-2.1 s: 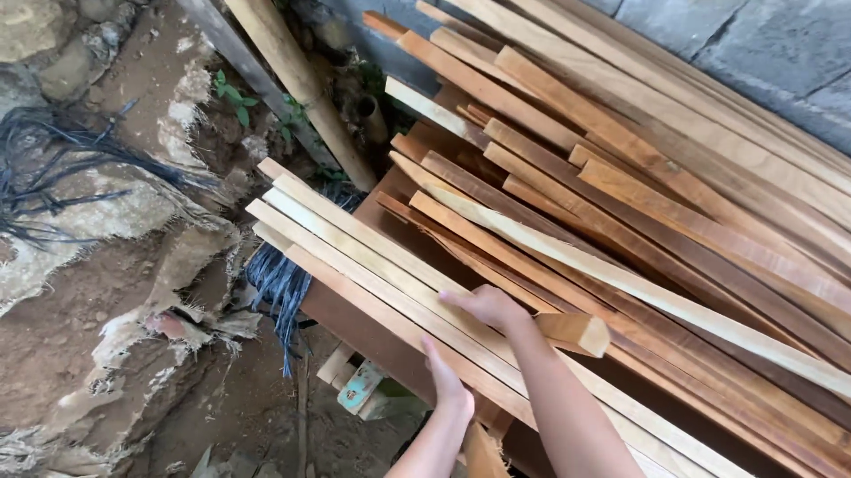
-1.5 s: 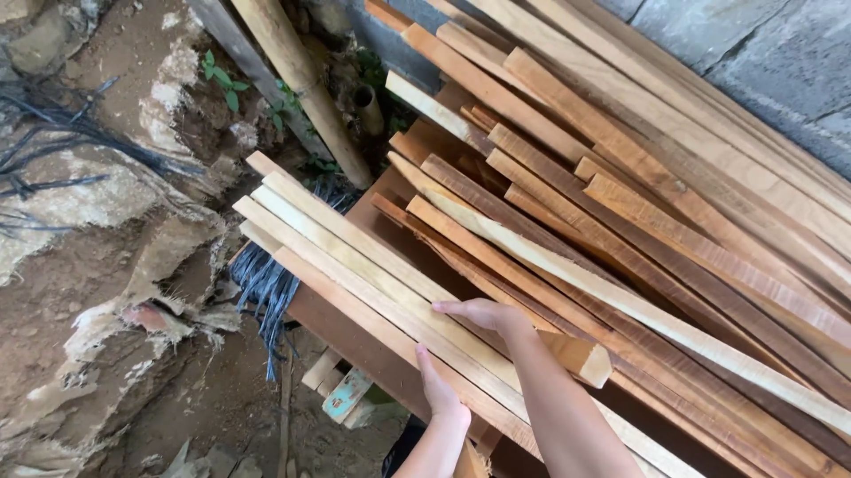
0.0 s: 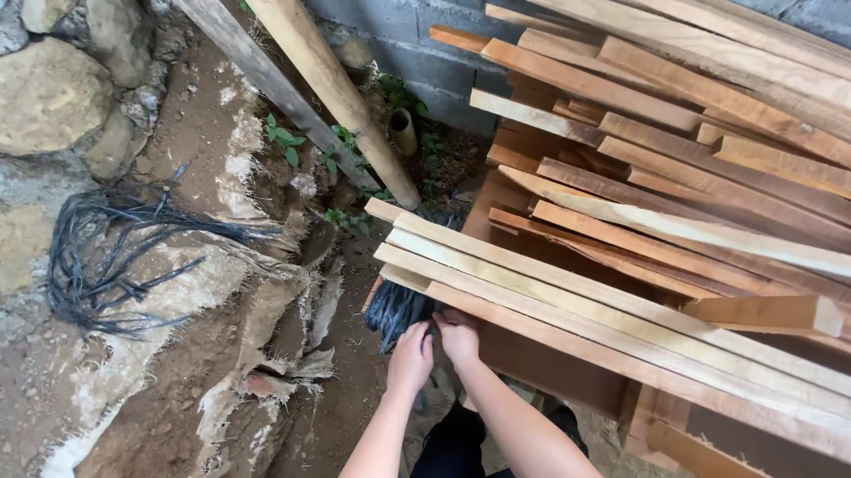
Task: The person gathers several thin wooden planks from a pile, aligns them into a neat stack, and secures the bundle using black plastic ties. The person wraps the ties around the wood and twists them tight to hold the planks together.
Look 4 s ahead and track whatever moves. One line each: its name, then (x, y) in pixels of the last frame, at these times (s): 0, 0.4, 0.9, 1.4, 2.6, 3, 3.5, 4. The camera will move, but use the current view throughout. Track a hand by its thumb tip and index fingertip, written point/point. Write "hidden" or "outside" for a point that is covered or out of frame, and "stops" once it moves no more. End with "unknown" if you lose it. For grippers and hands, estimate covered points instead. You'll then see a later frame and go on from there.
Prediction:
bundle of pale thin wooden planks: (618, 329) (618, 329) (618, 329) (618, 329) (616, 349) (623, 348) stops
black plastic tie strip: (433, 323) (466, 357) (606, 274) (543, 279) (552, 299) (586, 275) (603, 328) (593, 287)
left hand: (427, 337)/(428, 323) (432, 337)/(431, 324) (445, 333)/(429, 320) (493, 348)/(479, 347) (563, 346)/(552, 346) (555, 365)/(543, 365) (563, 344)/(553, 345) (533, 369)/(547, 351)
right hand: (436, 313)/(440, 313) (463, 346)/(461, 349) (608, 280)/(600, 281) (577, 277)/(579, 287) (567, 308)/(567, 302) (581, 324)/(572, 283) (614, 334)/(607, 324) (594, 283)/(590, 284)

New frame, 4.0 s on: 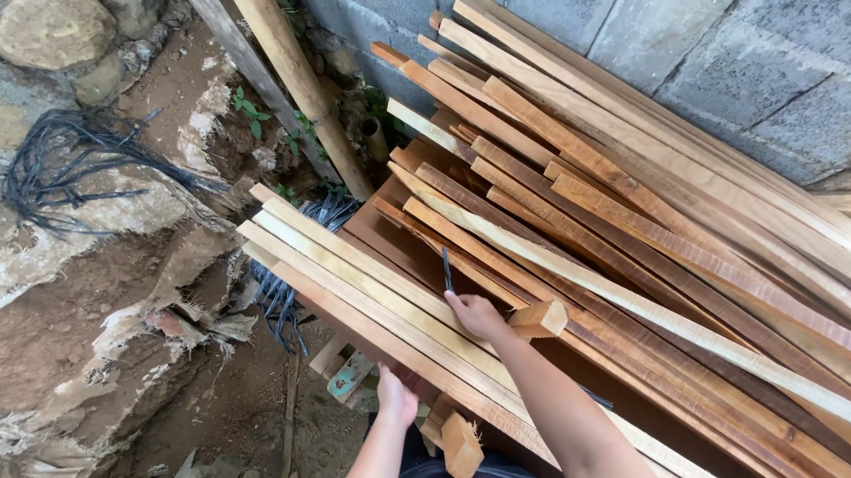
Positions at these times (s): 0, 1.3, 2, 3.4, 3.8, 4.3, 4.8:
black plastic tie strip: (452, 299) hidden hidden hidden (434, 350) (436, 340) (447, 306)
left hand: (381, 361)/(405, 351) (385, 346)/(416, 342) (408, 377)/(425, 382) (396, 394)/(404, 395) (401, 387)/(407, 391) (414, 372)/(417, 378) (452, 320)/(441, 334)
right hand: (447, 293)/(456, 298) (431, 301)/(435, 323) (442, 304)/(460, 315) (472, 313)/(460, 309) (457, 309)/(457, 309) (457, 305)/(451, 305) (445, 316)/(437, 311)

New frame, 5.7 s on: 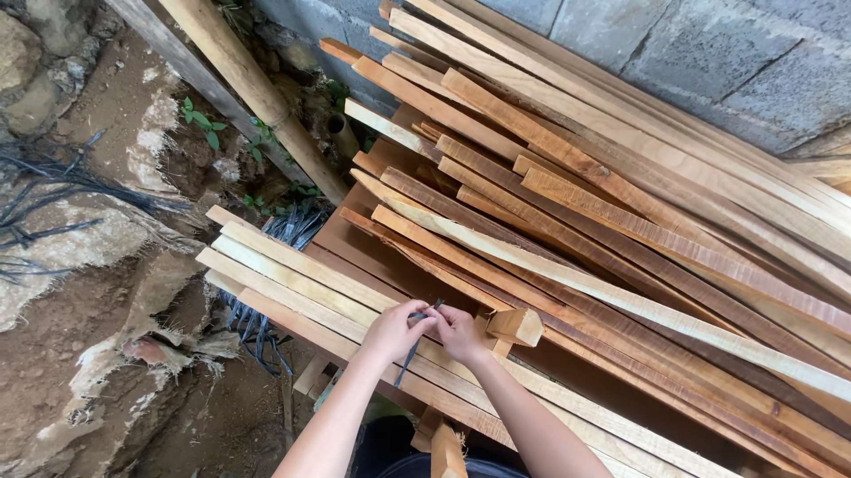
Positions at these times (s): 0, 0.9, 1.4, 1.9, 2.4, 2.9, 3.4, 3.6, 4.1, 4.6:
left hand: (434, 319)/(425, 310) (421, 322)/(420, 325) (432, 321)/(432, 313) (433, 319)/(431, 314) (429, 318)/(427, 316) (430, 331)/(427, 329) (425, 325)/(424, 326) (434, 314)/(415, 333) (420, 339)/(413, 356) (417, 333)/(423, 342)
right hand: (430, 315)/(423, 316) (430, 309)/(423, 312) (439, 297)/(434, 305) (439, 301)/(434, 304) (434, 301)/(438, 302) (441, 324)/(436, 321) (433, 333)/(428, 314) (438, 315)/(432, 310) (437, 297)/(435, 308) (435, 295)/(437, 307)

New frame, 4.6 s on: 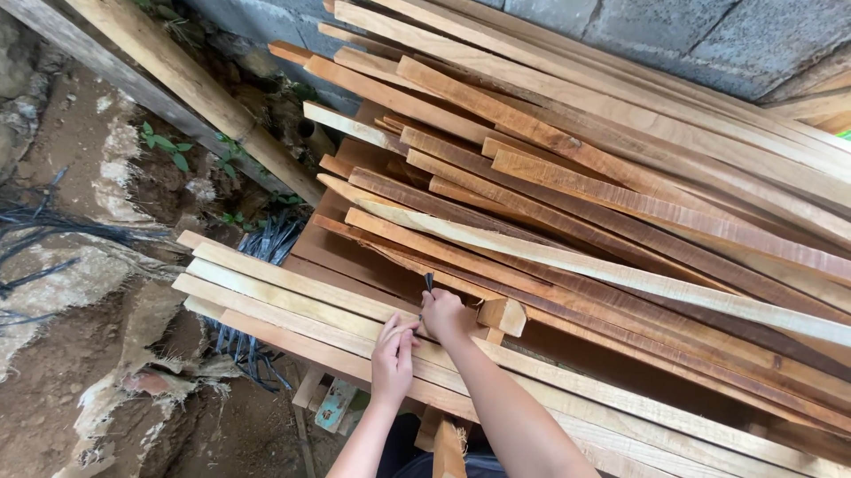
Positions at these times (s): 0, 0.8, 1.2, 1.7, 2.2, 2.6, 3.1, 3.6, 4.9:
left hand: (408, 332)/(416, 340) (417, 336)/(413, 326) (410, 324)/(407, 313) (409, 329)/(409, 312) (396, 323)/(404, 320) (396, 346)/(402, 360) (401, 334)/(402, 349) (389, 326)/(395, 323) (413, 298)/(404, 313)
right hand: (426, 290)/(429, 302) (422, 290)/(421, 307) (422, 296)/(425, 308) (421, 290)/(417, 301) (423, 296)/(417, 299) (422, 297)/(417, 302) (424, 301)/(417, 304) (419, 310)/(431, 330) (417, 309)/(422, 317)

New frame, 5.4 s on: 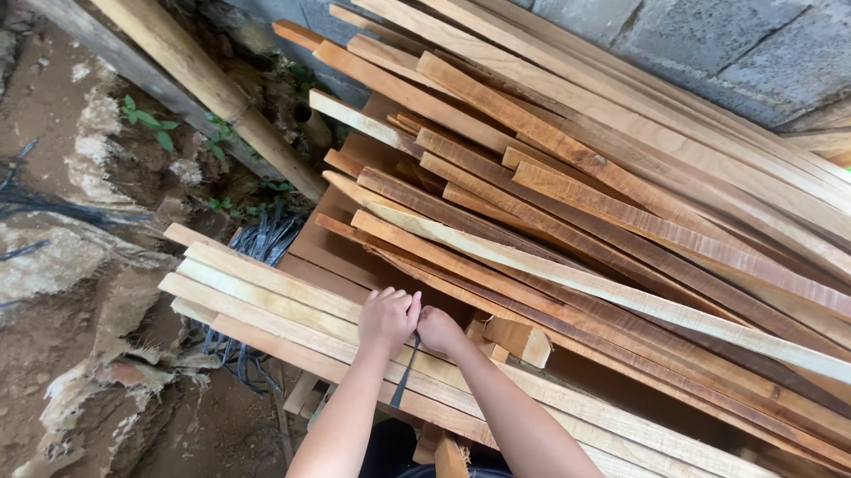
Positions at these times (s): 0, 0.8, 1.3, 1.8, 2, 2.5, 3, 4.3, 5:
black plastic tie strip: (415, 345) (417, 336) (422, 331) (426, 330) (425, 329) (422, 326) stops
left hand: (418, 294)/(406, 315) (422, 331)/(425, 337) (417, 330)/(412, 349) (425, 339)/(421, 349) (423, 338)/(423, 346) (422, 330)/(418, 357) (424, 334)/(417, 357) (420, 334)/(418, 357) (416, 336)/(417, 358)
right hand: (417, 315)/(420, 322) (420, 300)/(419, 312) (435, 293)/(424, 303) (426, 299)/(419, 306) (427, 302)/(419, 307) (423, 297)/(417, 305) (425, 315)/(422, 323) (429, 301)/(420, 308) (423, 303)/(416, 308)

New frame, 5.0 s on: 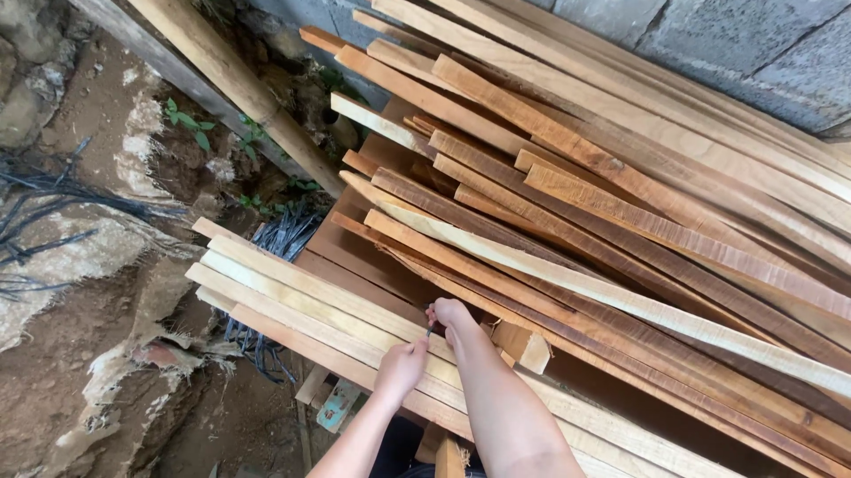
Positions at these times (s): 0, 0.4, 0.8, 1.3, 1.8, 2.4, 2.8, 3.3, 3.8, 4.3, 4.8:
black plastic tie strip: (428, 333) (434, 334) (435, 333) (437, 333) (434, 335) (425, 340) (427, 347) (429, 350) (433, 347) (433, 332) (433, 338)
left hand: (424, 338)/(425, 361) (430, 334)/(424, 360) (430, 334)/(425, 359) (433, 338)/(431, 363) (428, 339)/(437, 358) (399, 344)/(415, 350) (412, 389)/(413, 417) (409, 394)/(405, 420) (395, 292)/(402, 314) (433, 318)/(432, 315) (421, 336)/(417, 335)
right hand: (435, 305)/(428, 311) (441, 299)/(434, 312) (435, 314)/(429, 324) (441, 301)/(436, 314) (444, 305)/(438, 307) (441, 295)/(435, 307) (439, 293)/(433, 303) (437, 297)/(433, 314) (427, 309)/(430, 320) (432, 318)/(432, 331) (430, 317)/(435, 329)

